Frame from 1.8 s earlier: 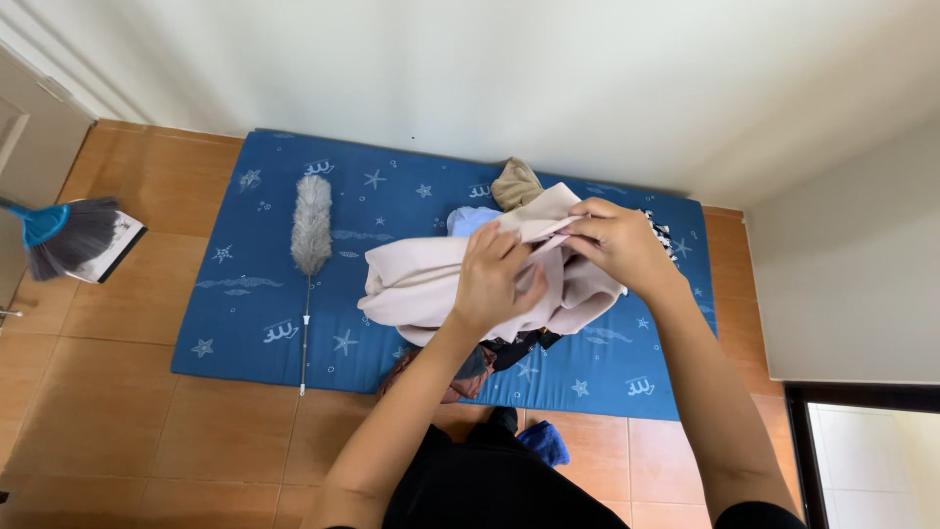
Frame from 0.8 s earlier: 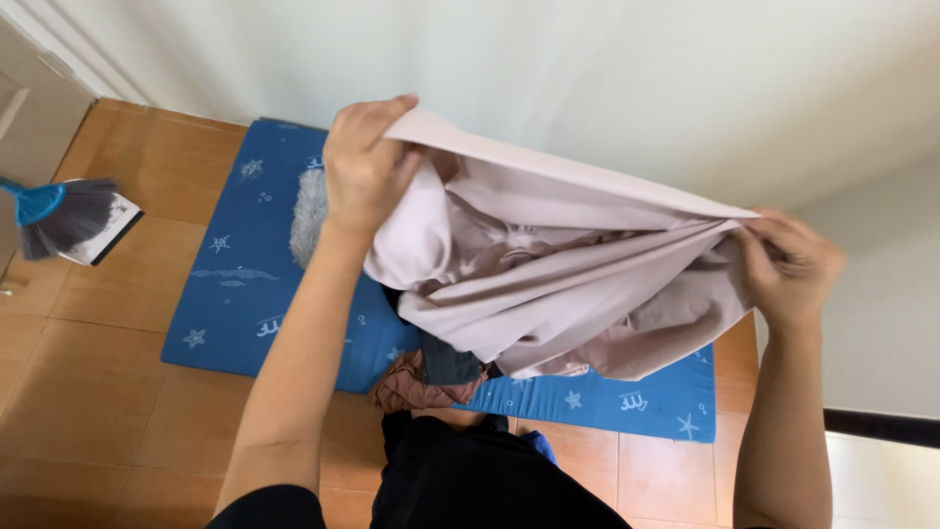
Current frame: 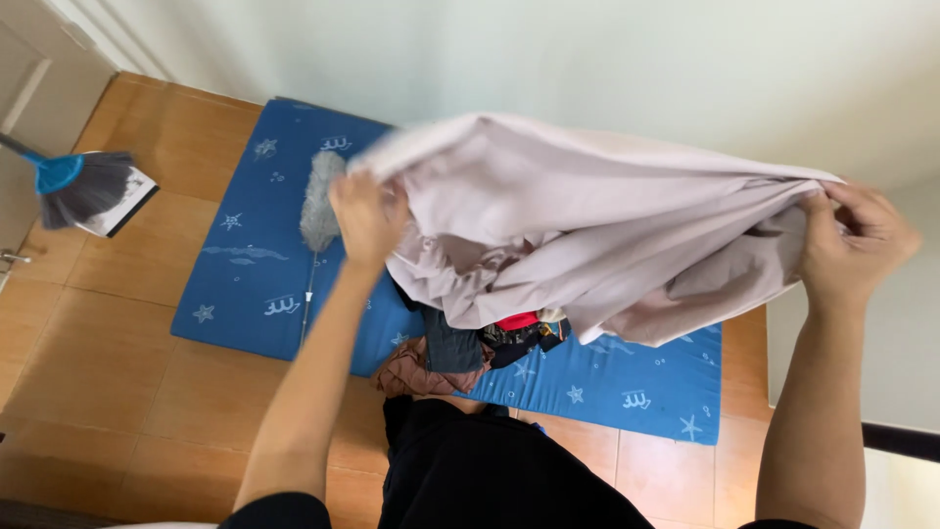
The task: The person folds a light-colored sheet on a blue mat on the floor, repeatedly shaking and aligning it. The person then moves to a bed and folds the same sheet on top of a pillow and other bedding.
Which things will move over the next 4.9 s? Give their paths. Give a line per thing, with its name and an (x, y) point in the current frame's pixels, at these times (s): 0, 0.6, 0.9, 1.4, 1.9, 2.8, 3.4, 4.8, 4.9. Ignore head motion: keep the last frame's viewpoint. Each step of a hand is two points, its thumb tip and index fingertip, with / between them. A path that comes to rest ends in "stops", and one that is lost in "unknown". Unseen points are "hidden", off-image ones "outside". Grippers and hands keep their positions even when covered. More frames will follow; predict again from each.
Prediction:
pale pink fitted sheet: (580, 228) (655, 261) (608, 228) (641, 291) (709, 326) (528, 277) (441, 311) (504, 276) (499, 280)
left hand: (409, 194)/(392, 192) (514, 245)/(508, 235) (450, 165)/(430, 144) (531, 334)/(521, 306) (563, 348)/(572, 347) (351, 207)/(345, 216) (94, 219)/(106, 243) (155, 146)/(165, 162) (188, 168)/(195, 192)
right hand: (815, 190)/(821, 182) (847, 184)/(859, 177) (887, 214)/(900, 210) (809, 246)/(821, 242) (900, 272)/(916, 268) (697, 244)/(705, 240) (717, 290)/(718, 281) (869, 247)/(859, 248) (832, 253)/(815, 257)

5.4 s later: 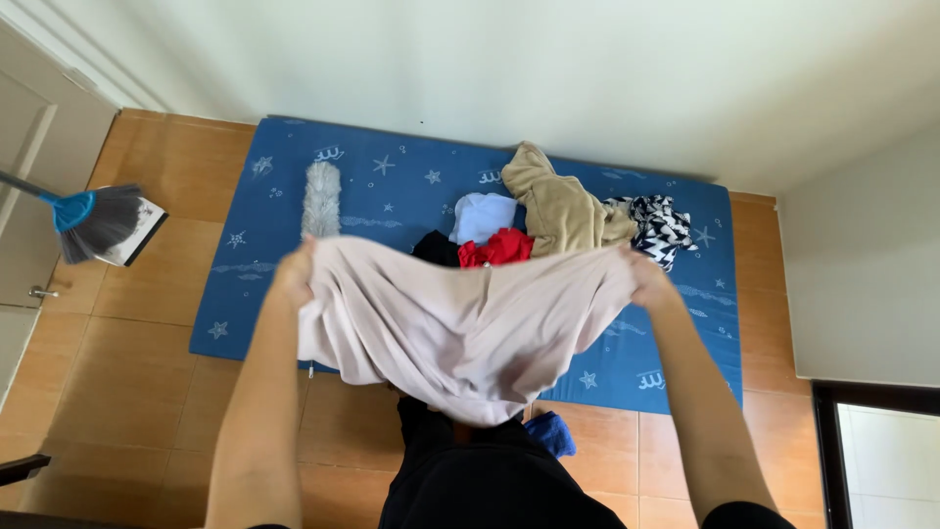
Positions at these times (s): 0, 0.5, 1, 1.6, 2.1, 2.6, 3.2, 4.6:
pale pink fitted sheet: (467, 323) (457, 216) (488, 304) (463, 320) (496, 242) (530, 248) (506, 288) (544, 414)
left hand: (309, 234)/(326, 249) (453, 214)/(457, 208) (500, 285)/(511, 263) (397, 293)/(419, 279) (347, 218)/(364, 202) (391, 195)/(409, 186) (425, 201)/(443, 195) (642, 358)/(659, 362)
right hand: (619, 246)/(602, 256) (495, 242)/(499, 215) (519, 279)/(503, 262) (602, 298)/(600, 289) (689, 226)/(688, 207) (689, 230)/(710, 218) (678, 336)/(661, 319) outside

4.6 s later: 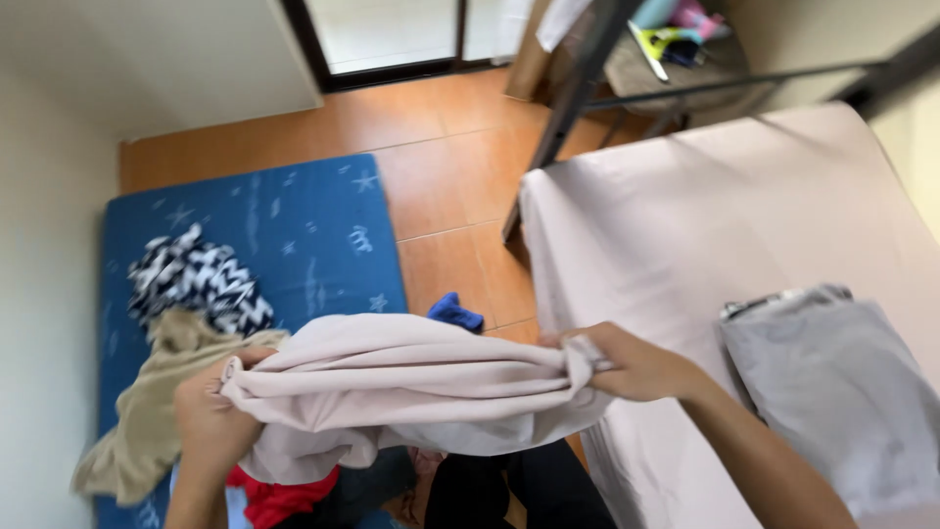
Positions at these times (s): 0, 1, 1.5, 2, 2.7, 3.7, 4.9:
pale pink fitted sheet: (411, 389) (650, 223) (611, 245) (599, 257) (581, 210) (581, 210) (578, 240)
folded gray and zebra-print bedding stack: (837, 404) (837, 404) (837, 404) (837, 404) (823, 375) outside outside
right hand: (580, 384)/(539, 353) outside (811, 290)/(815, 289) (772, 298)/(806, 290) (858, 415)/(896, 473) outside (746, 330)/(716, 325)

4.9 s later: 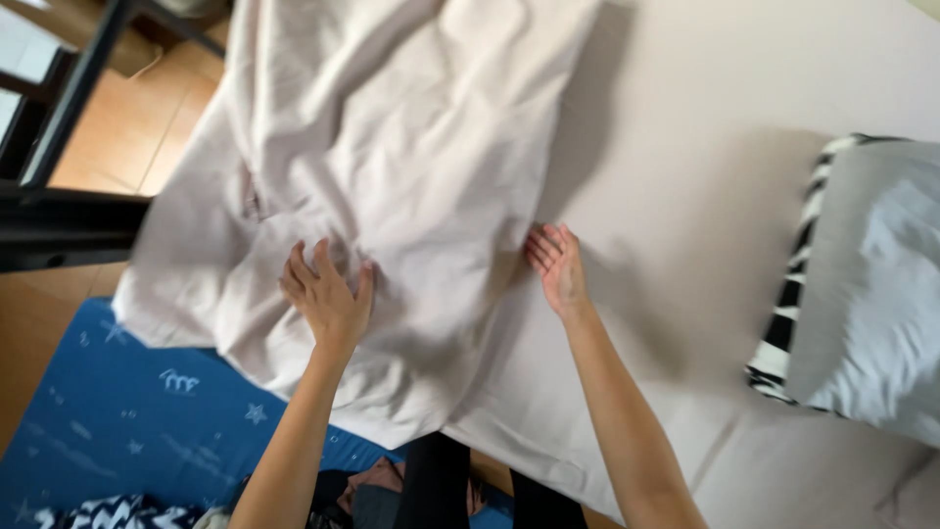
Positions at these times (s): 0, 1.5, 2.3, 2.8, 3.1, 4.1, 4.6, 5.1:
pale pink fitted sheet: (374, 206) (517, 122) (475, 155) (469, 190) (466, 204) (471, 224) (493, 166) (486, 195)
left hand: (368, 264)/(329, 240) outside (312, 158)/(325, 162) (258, 240)/(226, 244) (324, 131)/(328, 100) (296, 188)/(287, 176) outside (296, 58)/(262, 50)
right hand: (569, 231)/(545, 230) (630, 250)/(617, 214) (704, 283)/(714, 285) (667, 367)/(693, 372) (733, 257)/(751, 235) (732, 283)/(737, 268) (829, 101)/(841, 105) (741, 213)/(758, 230)

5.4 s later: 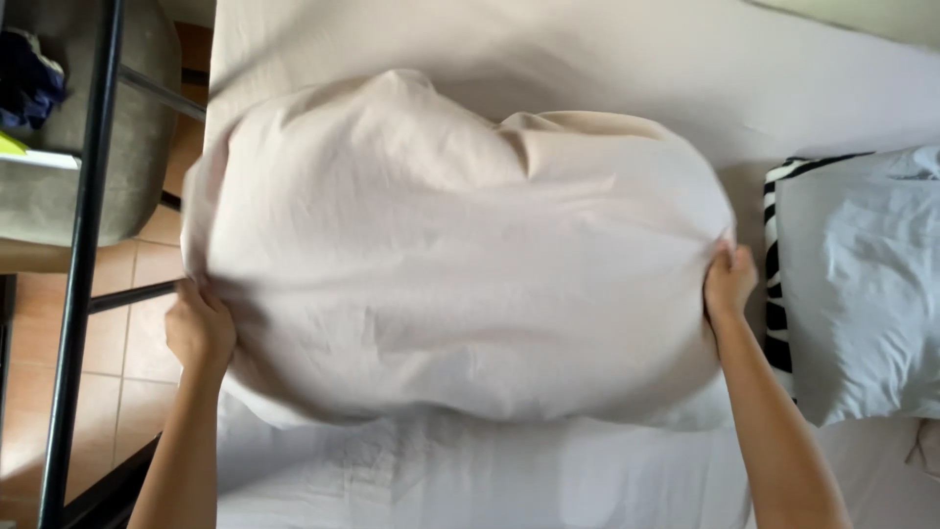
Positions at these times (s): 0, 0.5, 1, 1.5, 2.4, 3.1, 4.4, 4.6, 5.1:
pale pink fitted sheet: (463, 257) (463, 271) (483, 252) (459, 268) (448, 242) (455, 247) (456, 247) (448, 250) (447, 245)
left hand: (192, 284)/(190, 294) (311, 148)/(302, 104) (238, 81)/(239, 102) (367, 115)/(360, 93) (483, 257)/(472, 212) (327, 298)/(293, 255) (369, 220)/(355, 183) (304, 182)/(266, 162) (309, 100)/(287, 87)
right hand: (715, 246)/(715, 249) (675, 182)/(677, 146) (740, 145)/(736, 149) (659, 139)/(676, 121) (536, 236)/(558, 199) (644, 316)/(680, 300) (549, 214)/(562, 179) (601, 179)/(625, 148) (594, 170)/(631, 136)

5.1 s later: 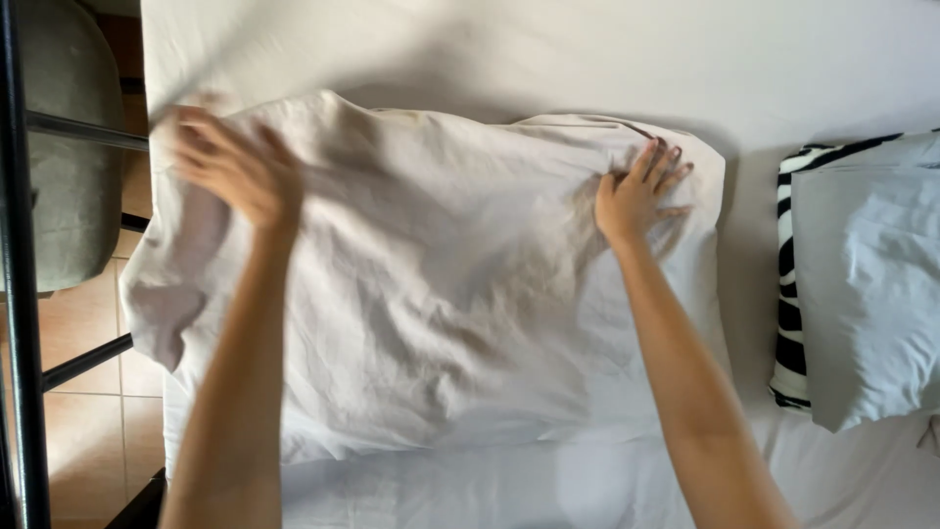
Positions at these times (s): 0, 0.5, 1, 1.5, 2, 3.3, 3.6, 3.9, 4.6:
pale pink fitted sheet: (438, 276) (434, 276) (433, 275) (453, 274) (433, 271) (814, 220) (924, 273) (493, 307) (438, 276)
left hand: (267, 129)/(239, 117) (377, 204)/(346, 139) (392, 286)/(391, 241) (312, 306)/(278, 250) (458, 399)/(427, 352) (718, 355)/(735, 299) (819, 369)/(826, 361) (579, 393)/(591, 387) (465, 341)/(438, 304)
right hand: (596, 178)/(637, 137) (511, 205)/(537, 151) (523, 265)/(547, 224) (632, 315)/(674, 285) (695, 315)/(721, 309) unknown

